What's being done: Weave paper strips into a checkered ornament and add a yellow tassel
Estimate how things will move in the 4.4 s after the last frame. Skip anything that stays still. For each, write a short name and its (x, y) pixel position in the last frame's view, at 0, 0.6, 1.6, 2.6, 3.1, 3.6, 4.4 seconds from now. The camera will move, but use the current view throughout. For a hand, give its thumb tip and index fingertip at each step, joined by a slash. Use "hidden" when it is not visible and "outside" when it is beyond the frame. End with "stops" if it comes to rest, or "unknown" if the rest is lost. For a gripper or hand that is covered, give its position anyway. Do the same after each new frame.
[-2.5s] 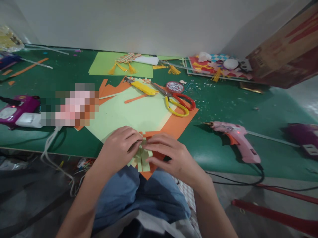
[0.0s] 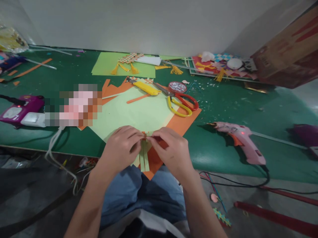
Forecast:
pink hot glue gun: (241, 136) (241, 136) (241, 136) (217, 128) (181, 131) stops
left hand: (139, 139)/(145, 139) (140, 140)/(145, 139) (145, 138)/(143, 141) (143, 135)/(143, 141) stops
right hand: (150, 136)/(150, 140) (150, 141)/(149, 145) (164, 140)/(161, 136) (209, 138)/(221, 138) (180, 141)/(187, 134) stops

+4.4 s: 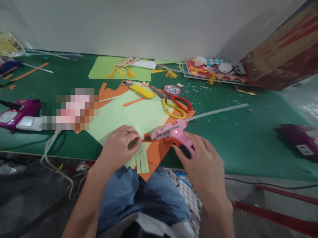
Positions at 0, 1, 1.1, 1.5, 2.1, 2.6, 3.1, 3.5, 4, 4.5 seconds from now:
pink hot glue gun: (175, 133) (177, 133) (178, 133) (186, 131) (201, 130) (213, 132) stops
left hand: (139, 137)/(139, 142) (139, 136)/(142, 137) (142, 135)/(142, 138) (141, 137)/(141, 138) (144, 146)/(142, 138) (142, 135)/(142, 138) (142, 137)/(141, 139) (142, 139)/(141, 139) (142, 136)/(142, 138) (142, 137)/(142, 138)
right hand: (177, 143)/(180, 136) (174, 144)/(183, 136) (174, 144)/(184, 135) (181, 142)/(190, 134) (195, 138)/(204, 134) (205, 137)/(215, 135) stops

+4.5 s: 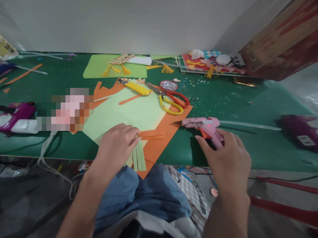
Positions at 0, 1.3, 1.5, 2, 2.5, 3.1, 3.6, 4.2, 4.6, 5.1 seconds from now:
pink hot glue gun: (208, 127) (209, 126) (209, 126) (209, 127) (195, 124) (171, 125) (172, 125) (172, 125) (172, 125) (180, 124)
left hand: (137, 135)/(138, 137) (140, 131)/(140, 139) (139, 131)/(139, 138) (141, 132)/(138, 135) (137, 134)/(137, 133) (136, 135)/(136, 134) (136, 135)/(136, 134) (137, 135)/(138, 131) stops
right hand: (201, 133)/(212, 131) (200, 133)/(213, 130) (201, 132)/(212, 130) (203, 133)/(213, 130) (190, 136)/(198, 126) (173, 136)/(175, 128) (174, 136)/(176, 128) (174, 136)/(176, 129) (172, 136)/(177, 127) (178, 136)/(184, 125)

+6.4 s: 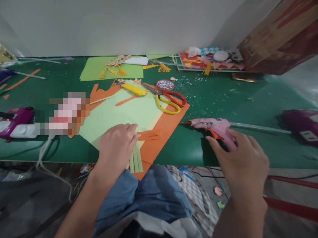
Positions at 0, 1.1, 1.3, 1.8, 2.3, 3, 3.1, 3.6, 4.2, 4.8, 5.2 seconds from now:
woven orange and green paper strips: (137, 142) (135, 139) (135, 140) (135, 140) (135, 144) (132, 147) (132, 147) (127, 148) (122, 137) (139, 149) (139, 147)
left hand: (133, 135)/(136, 131) (133, 136)/(136, 128) (132, 136)/(137, 131) (132, 135)/(139, 127) (136, 140)/(142, 128) (135, 140)/(139, 132) (134, 141)/(138, 132) (129, 140)/(131, 132) (123, 131)/(120, 123) (139, 143)/(138, 133) (140, 140)/(137, 132)
right hand: (211, 134)/(223, 131) (210, 133)/(223, 125) (188, 136)/(190, 127) (162, 141)/(160, 132) (152, 136)/(152, 128) (161, 135)/(157, 136) (156, 141)/(153, 139) (184, 133)/(179, 139) (188, 138)/(183, 130) (145, 148)/(144, 156) (147, 150)/(144, 147)

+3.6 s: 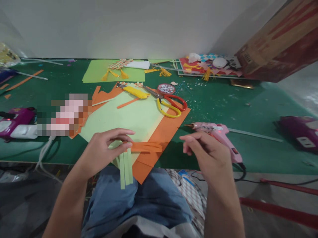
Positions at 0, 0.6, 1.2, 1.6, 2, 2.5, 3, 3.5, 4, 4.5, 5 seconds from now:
woven orange and green paper strips: (129, 150) (124, 139) (141, 152) (142, 150) (144, 149) (141, 151) (146, 152) (147, 153) (141, 151) (124, 138) (129, 132)
left hand: (132, 142)/(133, 135) (125, 133)/(122, 125) (142, 146)/(140, 136) (142, 143)/(140, 135) (146, 144)/(144, 133) (143, 143)/(141, 138) (146, 147)/(146, 150) (147, 147)/(149, 152) (140, 142)/(139, 145) (97, 124)/(101, 125) (66, 108)/(71, 109)
right hand: (186, 137)/(181, 143) (190, 141)/(185, 134) (148, 151)/(147, 159) (150, 153)/(147, 150) (150, 148)/(143, 151) (187, 136)/(178, 140) (155, 148)/(152, 146) (156, 148)/(151, 149) (159, 144)/(160, 141) (143, 141)/(141, 148) (145, 139)/(145, 144)

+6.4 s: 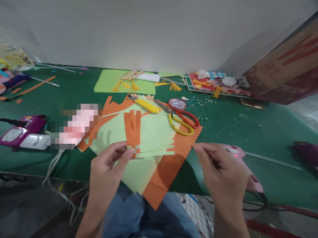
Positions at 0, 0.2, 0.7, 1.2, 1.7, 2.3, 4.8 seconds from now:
woven orange and green paper strips: (135, 147) (123, 150) (137, 157) (139, 160) (147, 167) (158, 176) (108, 143)
left hand: (132, 148)/(129, 147) (119, 148)/(116, 147) (132, 159)/(128, 151) (140, 164)/(138, 158) (145, 168)/(145, 158) (151, 178)/(161, 169) (115, 148)/(111, 149)
right hand: (198, 146)/(193, 149) (210, 147)/(203, 147) (164, 179)/(160, 169) (212, 150)/(200, 150) (219, 165)/(240, 151) (161, 167)/(156, 163) unknown

